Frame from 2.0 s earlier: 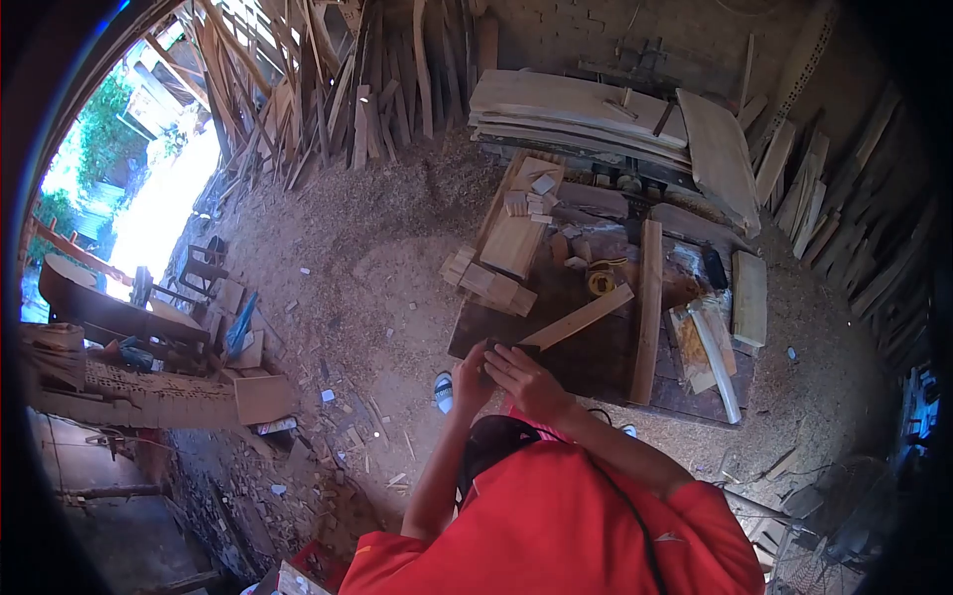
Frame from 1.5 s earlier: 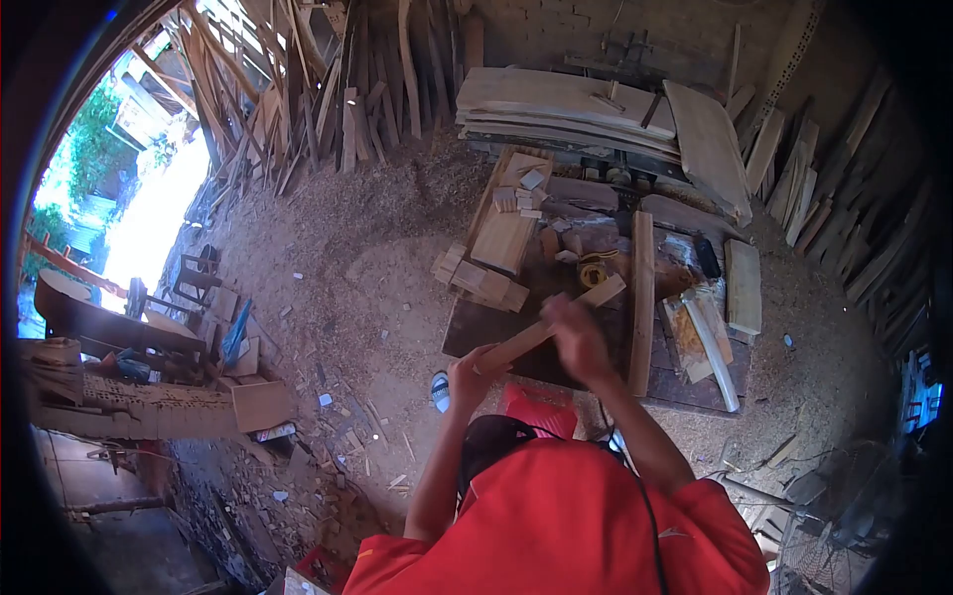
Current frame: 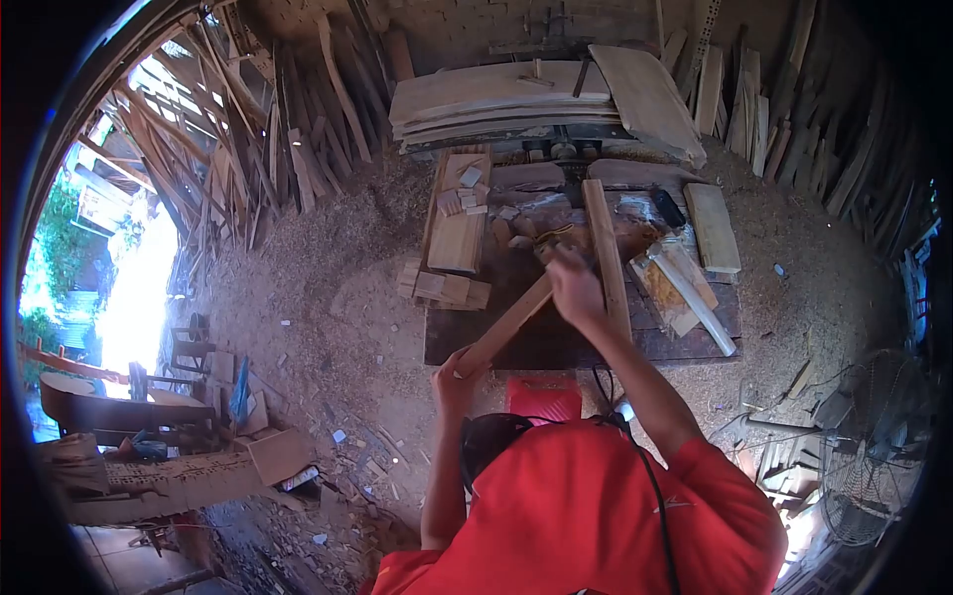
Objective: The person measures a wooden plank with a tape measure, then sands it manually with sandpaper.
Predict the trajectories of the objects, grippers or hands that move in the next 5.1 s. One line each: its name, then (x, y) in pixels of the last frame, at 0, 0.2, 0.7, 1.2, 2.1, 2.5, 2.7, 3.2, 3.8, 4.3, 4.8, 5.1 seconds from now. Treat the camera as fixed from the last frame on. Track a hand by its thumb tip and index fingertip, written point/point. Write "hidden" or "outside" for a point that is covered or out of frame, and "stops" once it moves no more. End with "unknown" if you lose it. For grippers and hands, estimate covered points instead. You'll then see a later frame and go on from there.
notched wooden plank: (514, 317) (523, 325) (532, 319) (528, 326) stops
dark sandpaper piece: (563, 256) (587, 277) (588, 298) (579, 313) (561, 288) (533, 316) (572, 285) (547, 325) (533, 338) (569, 292) (567, 286) (571, 298)
left hand: (488, 364)/(471, 346) (492, 372)/(483, 356) (491, 377)/(491, 357) (490, 388)/(480, 355) (493, 385)/(450, 333) stops
right hand: (547, 276)/(543, 261) (566, 288)/(565, 274) (570, 315)/(568, 299) (569, 332)/(566, 314) (543, 310)/(535, 293) (536, 327)/(525, 310) (554, 316)/(546, 294) (556, 334)/(541, 313) (541, 354)/(518, 338) (560, 318)/(550, 300) (552, 305)/(545, 287) (564, 332)/(548, 309)

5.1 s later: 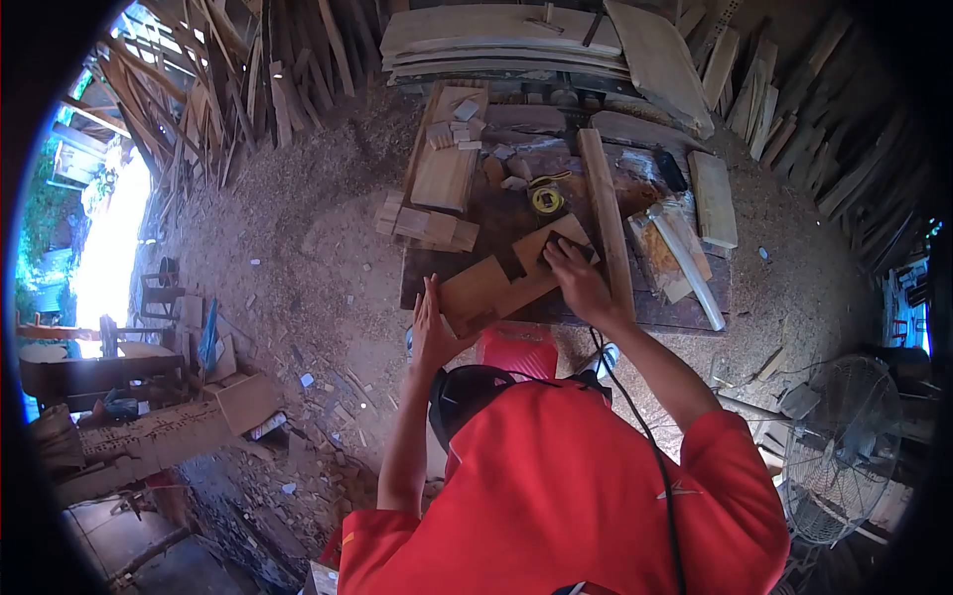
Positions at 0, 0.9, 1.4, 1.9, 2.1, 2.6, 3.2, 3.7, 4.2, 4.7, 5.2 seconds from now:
dark sandpaper piece: (564, 248) (528, 257) (509, 271) (517, 266) (541, 251) (466, 298) (559, 250) (569, 228) (506, 266) (467, 304) (514, 298)
right hand: (554, 284)/(539, 258) (532, 273)/(513, 254) (516, 286)/(498, 267) (518, 285)/(501, 268) (523, 269)/(516, 247) (476, 320)/(456, 301) (550, 283)/(539, 261) (553, 253)/(546, 231) (504, 288)/(492, 265) (479, 320)/(459, 306) (524, 311)/(504, 297)

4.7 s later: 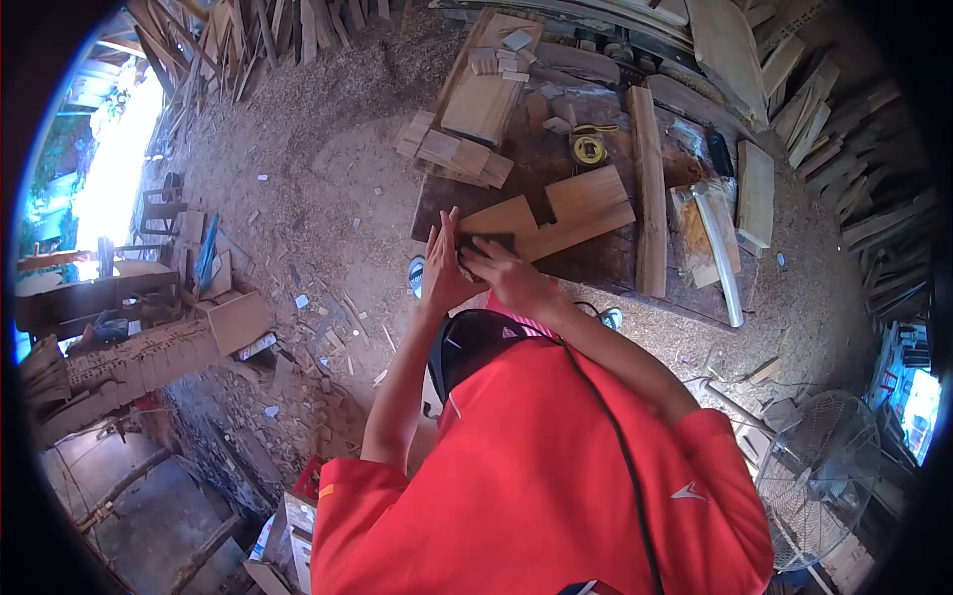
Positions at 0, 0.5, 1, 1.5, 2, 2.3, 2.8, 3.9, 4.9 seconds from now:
dark sandpaper piece: (487, 245) (539, 247) (601, 193) (608, 178) (575, 192) (603, 185) (610, 180) (631, 219) (643, 216)
left hand: (498, 280)/(443, 210) (499, 280)/(444, 210) (498, 278)/(446, 209) (497, 279)/(447, 209) (498, 278)/(454, 210) (498, 278)/(454, 210) (500, 278)/(464, 210) (483, 268)/(491, 249) (504, 260)/(487, 231)
right hand: (497, 265)/(477, 246) (547, 263)/(529, 245) (591, 216)/(578, 195) (588, 204)/(577, 181) (559, 213)/(551, 188) (578, 210)/(570, 186) (602, 197)/(598, 177) (624, 242)/(624, 222) (616, 233)/(615, 209)

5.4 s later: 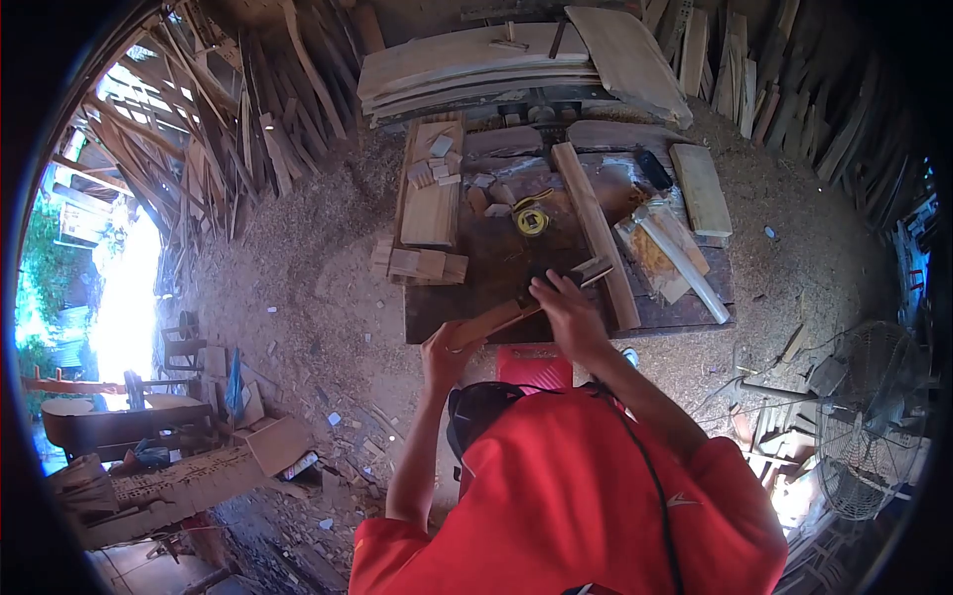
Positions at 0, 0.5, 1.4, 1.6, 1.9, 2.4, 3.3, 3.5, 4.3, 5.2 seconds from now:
dark sandpaper piece: (551, 286) (594, 249) (593, 248) (540, 287) (546, 281) (590, 246) (607, 244) (512, 298) (488, 313) (520, 305)
right hand: (561, 296)/(551, 275) (577, 281)/(569, 260) (586, 273)/(576, 254) (563, 292)/(549, 273) (558, 298)/(543, 281) (573, 278)/(563, 259) (593, 269)/(586, 249) (516, 317)/(500, 301) (490, 342)/(471, 325) (529, 331)/(508, 316)

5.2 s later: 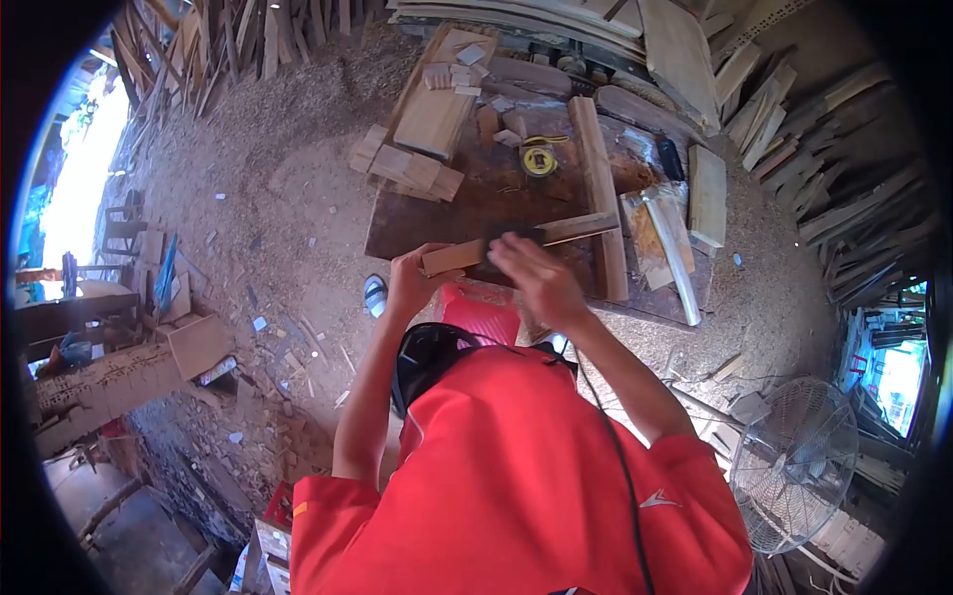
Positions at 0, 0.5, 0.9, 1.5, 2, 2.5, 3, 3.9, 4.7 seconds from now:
notched wooden plank: (521, 242) (524, 242) (524, 241) (494, 255) (492, 258) (497, 255) (491, 253) (496, 249) (499, 247)
dark sandpaper piece: (514, 242) (614, 213) (617, 211) (577, 237) (554, 230) (475, 249) (451, 245) (494, 256) (539, 231)
left hand: (455, 273)/(449, 247) (460, 271)/(451, 246) (453, 273)/(446, 247) (418, 288)/(432, 264) (434, 301)/(420, 236) (438, 299)/(403, 222) stops
right hand: (516, 273)/(498, 251) (588, 236)/(584, 215) (604, 228)/(601, 208) (569, 255)/(566, 237) (540, 254)/(525, 233) (476, 271)/(459, 250) (454, 278)/(438, 256) (511, 271)/(495, 252) (530, 253)/(520, 231)

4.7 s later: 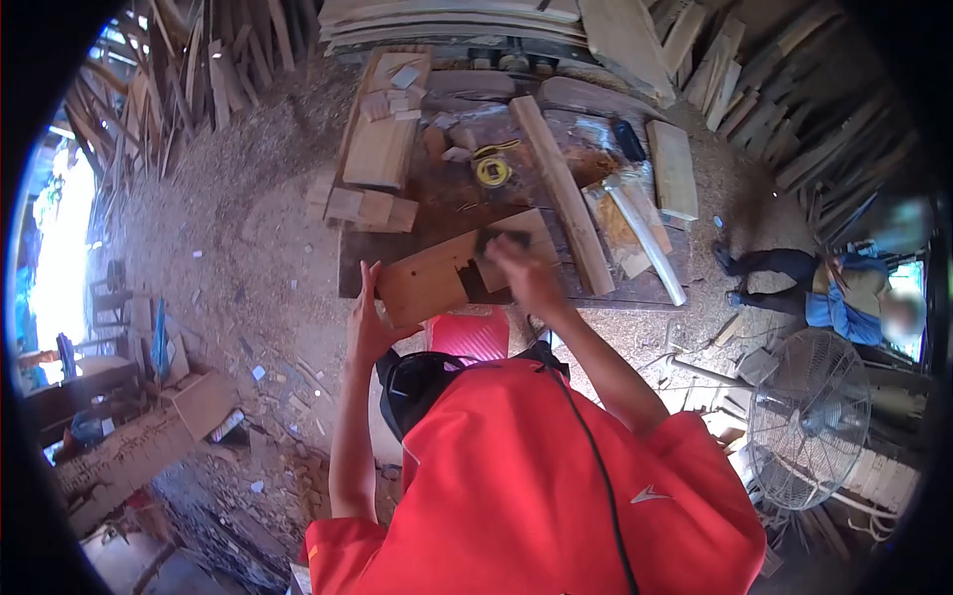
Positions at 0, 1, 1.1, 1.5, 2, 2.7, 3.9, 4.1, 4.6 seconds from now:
dark sandpaper piece: (503, 244) (404, 302) (435, 276) (456, 246) (433, 264) (478, 242) (437, 239) (439, 220) (458, 220)
left hand: (421, 329)/(362, 260) (419, 329)/(361, 262) (421, 329)/(358, 262) (419, 327)/(357, 262) (422, 329)/(358, 262) (422, 328)/(358, 261) (456, 255)/(456, 244) (456, 231)/(460, 219) (473, 254)/(460, 225)
right hand: (498, 268)/(485, 247) (425, 319)/(406, 302) (438, 300)/(420, 282) (451, 276)/(434, 260) (445, 286)/(432, 272) (477, 264)/(466, 245) (621, 256)/(636, 236) (651, 271)/(671, 253) (652, 272)/(668, 253)

